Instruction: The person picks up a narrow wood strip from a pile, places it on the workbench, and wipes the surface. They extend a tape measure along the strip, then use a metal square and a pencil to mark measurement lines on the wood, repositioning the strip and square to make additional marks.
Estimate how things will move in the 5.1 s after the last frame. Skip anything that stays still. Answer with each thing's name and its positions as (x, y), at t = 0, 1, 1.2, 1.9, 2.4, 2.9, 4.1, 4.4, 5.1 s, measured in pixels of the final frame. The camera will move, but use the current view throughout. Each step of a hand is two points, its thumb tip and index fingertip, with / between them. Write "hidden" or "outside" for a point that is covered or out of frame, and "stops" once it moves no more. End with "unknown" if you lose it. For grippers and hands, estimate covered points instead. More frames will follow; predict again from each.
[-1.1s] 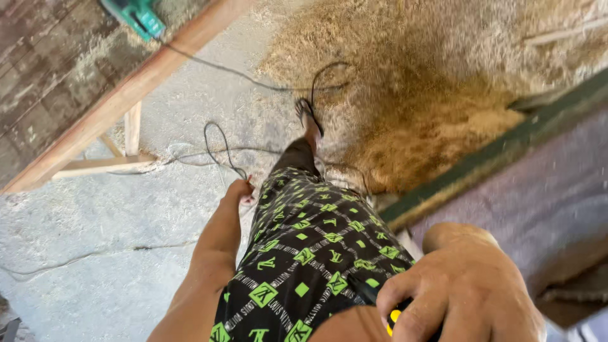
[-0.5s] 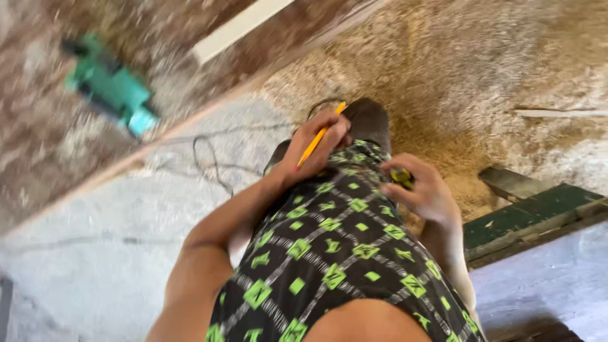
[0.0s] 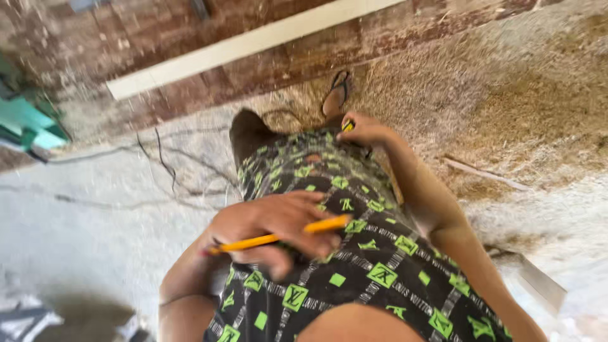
yellow pencil: (277, 237) (285, 56) (275, 51) (163, 111) (165, 109) (153, 110) (192, 82) (199, 33) (165, 78)
black and yellow tape measure: (349, 126) (304, 66) (319, 60) (412, 22) (411, 21) (400, 26) (365, 67) (354, 70) outside
left hand: (290, 271)/(325, 246) (301, 73)/(299, 69) (291, 69)/(288, 70) (172, 96)/(168, 95) (176, 98)/(171, 97) (159, 91)/(155, 90) (209, 74)/(204, 71) (226, 37)/(234, 36) (244, 47)/(241, 61)
right hand: (341, 140)/(347, 125) (297, 82)/(292, 42) (311, 73)/(321, 54) (419, 38)/(426, 30) (417, 35)/(424, 28) (391, 32)/(403, 23) (343, 78)/(363, 46) (330, 79)/(346, 49) (321, 14)/outside

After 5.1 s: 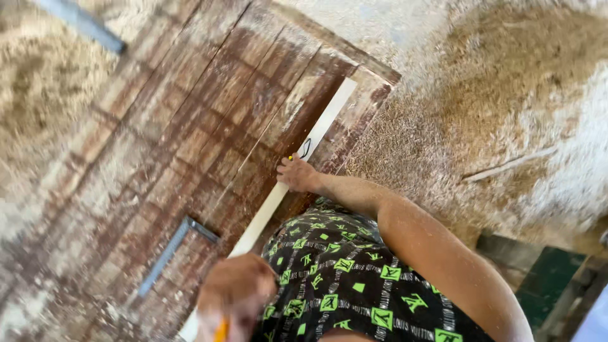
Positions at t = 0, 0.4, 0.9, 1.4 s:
yellow pencil: (222, 330) (244, 218) (205, 150) (285, 112)
black and yellow tape measure: (293, 161) (284, 147) (334, 145) hidden
narrow pale wood strip: (271, 204) (270, 178) (256, 115) (275, 92)
left hand: (251, 282)/(255, 283) (252, 226)/(232, 206) (216, 158)/(206, 152) (293, 118)/(286, 133)
right hand: (288, 188)/(282, 179) (283, 180)/(276, 167) (326, 151)/(325, 133) (321, 140)/(320, 122)

